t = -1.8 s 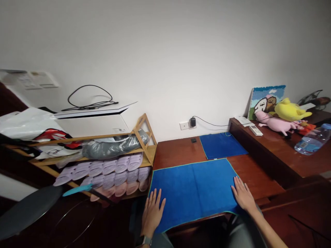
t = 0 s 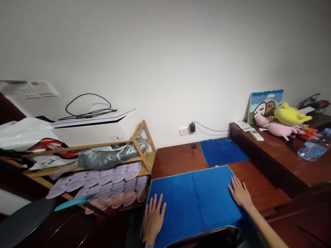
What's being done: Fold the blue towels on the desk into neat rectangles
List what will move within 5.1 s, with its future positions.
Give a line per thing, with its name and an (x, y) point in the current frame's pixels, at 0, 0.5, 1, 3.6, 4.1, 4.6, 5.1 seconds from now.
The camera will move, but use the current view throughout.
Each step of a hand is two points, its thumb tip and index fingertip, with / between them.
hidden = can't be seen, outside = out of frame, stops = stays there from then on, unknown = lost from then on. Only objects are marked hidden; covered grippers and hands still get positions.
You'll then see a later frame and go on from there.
blue towel with green trim: (197, 201) (197, 201) (197, 201) (167, 223) (167, 222) (163, 230) (179, 213)
left hand: (164, 204)/(160, 194) (173, 181)/(172, 174) (164, 181)/(162, 174) unknown
right hand: (227, 186)/(230, 178) (204, 176)/(205, 168) (225, 172)/(226, 165) (153, 184)/(152, 185) (154, 185)/(152, 186) (178, 166)/(176, 166) (218, 164)/(219, 161)

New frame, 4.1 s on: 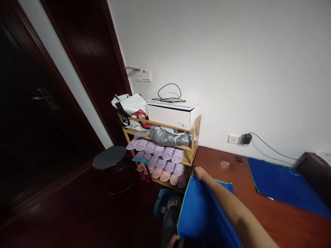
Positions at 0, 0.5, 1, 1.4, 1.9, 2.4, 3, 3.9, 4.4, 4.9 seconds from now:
blue towel with green trim: (203, 217) (216, 228) (273, 236) (288, 244) outside outside (255, 231) (229, 205) stops
right hand: (195, 175)/(193, 175) (238, 171)/(233, 170) outside/(325, 198) outside outside outside (305, 195)/(294, 191) (243, 215)/(244, 203) (238, 212)/(240, 201) (249, 215)/(253, 205)

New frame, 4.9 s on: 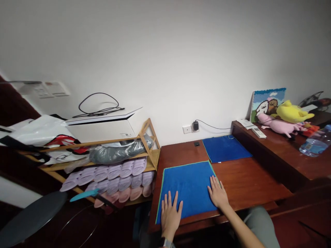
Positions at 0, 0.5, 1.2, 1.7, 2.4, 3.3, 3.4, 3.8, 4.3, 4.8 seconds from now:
left hand: (180, 202)/(177, 191) (186, 188)/(186, 179) (187, 183)/(187, 175) (172, 183)/(170, 176) (173, 174)/(169, 168) (172, 175)/(169, 168) (171, 175)/(169, 168) (183, 172)/(183, 165) (176, 173)/(174, 166) (172, 174)/(169, 167)
right hand: (208, 187)/(210, 177) (192, 185)/(193, 176) (193, 179)/(193, 172) (202, 174)/(204, 168) (203, 168)/(205, 161) (202, 169)/(205, 162) (202, 169)/(205, 162) (187, 172)/(188, 165) (195, 169)/(197, 162) (200, 168)/(202, 161)

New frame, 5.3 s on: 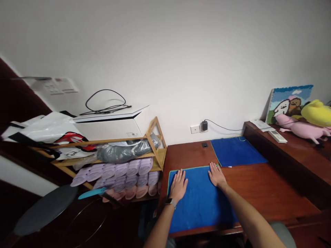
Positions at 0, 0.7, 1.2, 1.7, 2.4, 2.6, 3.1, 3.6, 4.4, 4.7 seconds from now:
left hand: (185, 181)/(183, 171) (188, 182)/(186, 173) (188, 181)/(186, 172) (198, 196)/(200, 184) (178, 201)/(175, 190) (185, 202)/(183, 190) (190, 212)/(189, 197) (180, 215)/(178, 201) (191, 195)/(189, 185) (182, 197)/(179, 187)
right hand: (208, 171)/(210, 164) (191, 184)/(192, 175) (215, 178)/(217, 170) (200, 191)/(199, 181) (217, 188)/(220, 179) (211, 194)/(213, 183) (208, 206)/(209, 193) (221, 204)/(224, 192) (203, 195)/(203, 184) (202, 195)/(203, 184)

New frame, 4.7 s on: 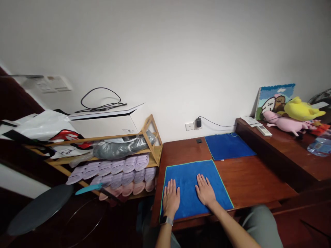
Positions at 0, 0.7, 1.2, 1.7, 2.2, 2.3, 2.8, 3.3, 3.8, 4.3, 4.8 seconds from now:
left hand: (177, 189)/(174, 180) (187, 185)/(185, 176) (183, 185)/(181, 177) (183, 185)/(181, 177) (182, 176)/(181, 171) (183, 173)/(183, 167) stops
right hand: (196, 185)/(197, 176) (196, 185)/(196, 176) (195, 183)/(195, 175) (202, 174)/(204, 166) (205, 173)/(207, 165) (205, 172)/(207, 165) (196, 170)/(197, 162) (203, 166)/(204, 159) (207, 165)/(208, 159) (207, 166)/(208, 161) (207, 172)/(210, 166)

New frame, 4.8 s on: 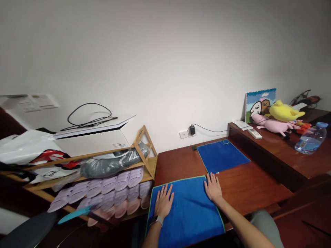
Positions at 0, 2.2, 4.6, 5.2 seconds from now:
blue towel with green trim: (185, 209) (201, 194) (220, 159) (222, 162)
left hand: (172, 194)/(172, 185) (165, 163)/(164, 160) (206, 175)/(204, 174) (196, 157)/(194, 155)
right hand: (205, 181)/(207, 174) (239, 157)/(235, 156) (243, 159)/(246, 161) (249, 147)/(251, 147)

